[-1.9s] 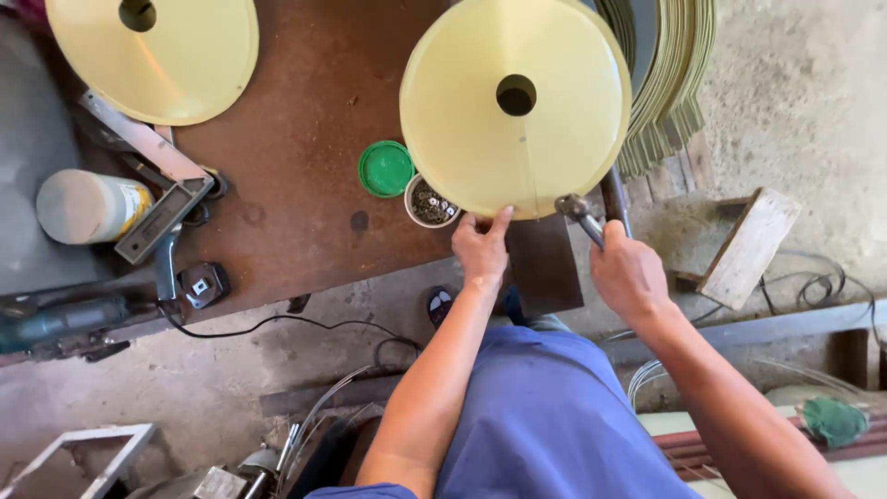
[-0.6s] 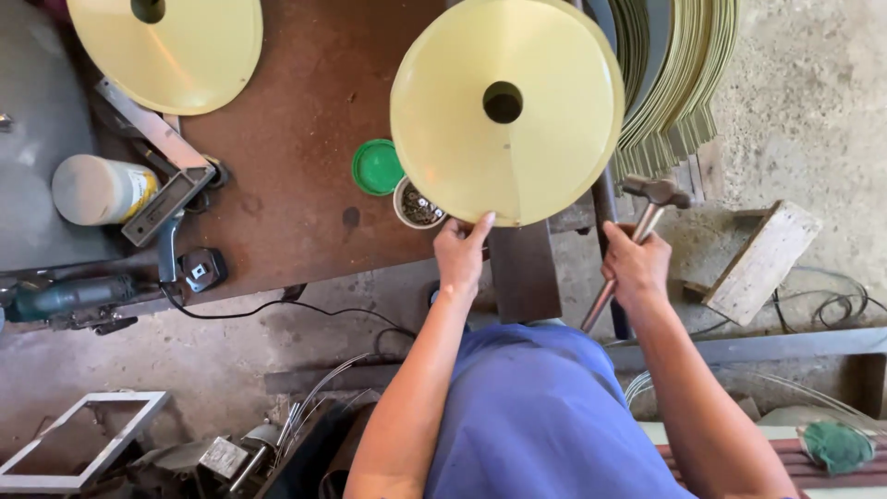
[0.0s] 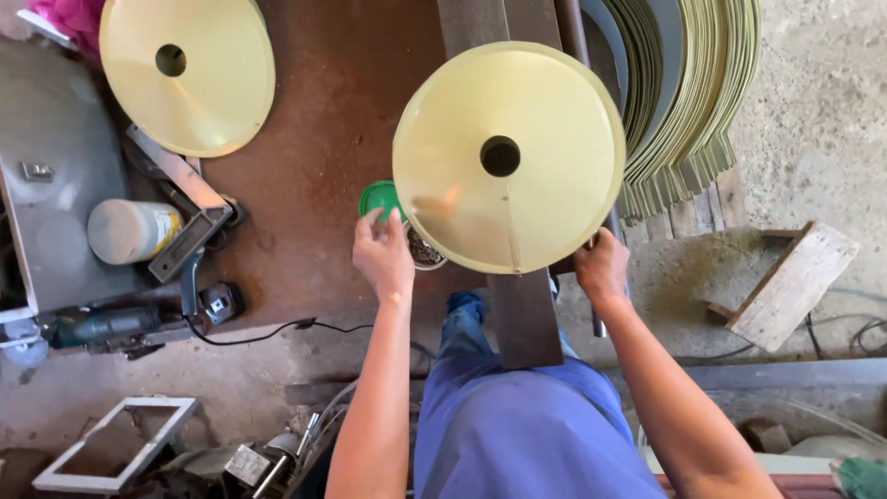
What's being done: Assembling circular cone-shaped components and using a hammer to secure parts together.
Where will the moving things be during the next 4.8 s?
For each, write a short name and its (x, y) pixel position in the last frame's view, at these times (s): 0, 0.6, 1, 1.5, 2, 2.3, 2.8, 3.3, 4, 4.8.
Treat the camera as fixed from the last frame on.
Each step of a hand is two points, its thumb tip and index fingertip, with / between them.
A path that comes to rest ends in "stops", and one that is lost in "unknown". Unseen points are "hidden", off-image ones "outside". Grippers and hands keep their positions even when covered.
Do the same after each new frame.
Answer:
pale gold metal cone with center hole: (507, 157) (510, 175) (502, 162) (501, 146) (507, 167) (493, 134) (488, 116) (498, 113) (496, 111) (503, 106)
left hand: (396, 213)/(381, 213) (439, 88)/(429, 100) (400, 124)/(407, 139) (439, 235)/(453, 245) (434, 250)/(438, 255) (439, 231)/(446, 231) (463, 221)/(464, 224) (469, 215)/(468, 219) (468, 214)/(463, 218) (465, 198)/(463, 203)
right hand: (576, 236)/(586, 235) (590, 248)/(596, 233) (658, 229)/(632, 232) (605, 157)/(602, 153) (601, 203)/(603, 205) (586, 171)/(588, 168) (562, 199)/(558, 197) (558, 196)/(557, 193) (557, 196)/(552, 193) (552, 199)/(551, 199)

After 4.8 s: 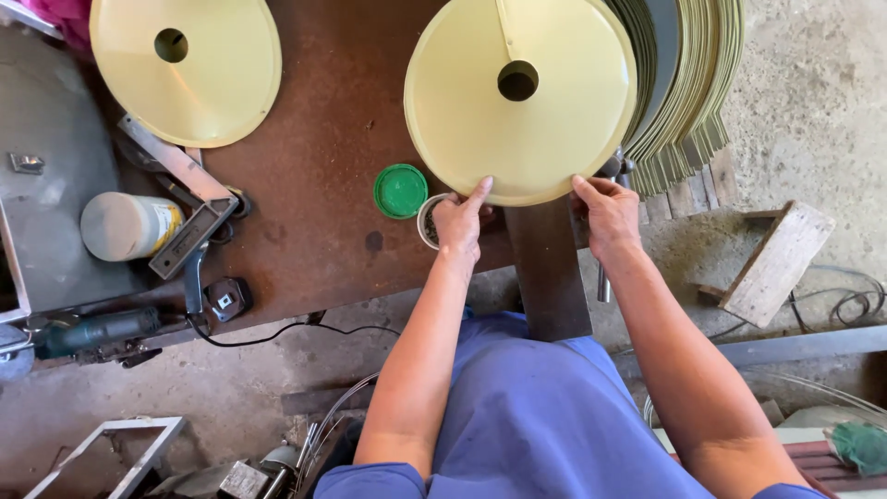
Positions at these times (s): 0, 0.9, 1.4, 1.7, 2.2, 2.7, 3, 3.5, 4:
pale gold metal cone with center hole: (520, 90) (533, 73) (532, 73) (532, 72) (528, 73) (528, 72) (528, 70) (530, 70) (522, 73)
left hand: (488, 182)/(484, 188) (496, 157)/(486, 169) (498, 160)/(485, 177) (497, 158)/(484, 178) (496, 160)/(484, 179) (494, 159)/(483, 178) (496, 161)/(487, 174) (497, 161)/(489, 180) (496, 164)/(488, 182)
right hand: (577, 180)/(575, 181) (468, 234)/(464, 226) (459, 231)/(456, 220) (454, 234)/(452, 217) (457, 235)/(462, 230) (469, 248)/(479, 241) (546, 202)/(548, 195) (540, 205)/(543, 200) (545, 207)/(554, 191)

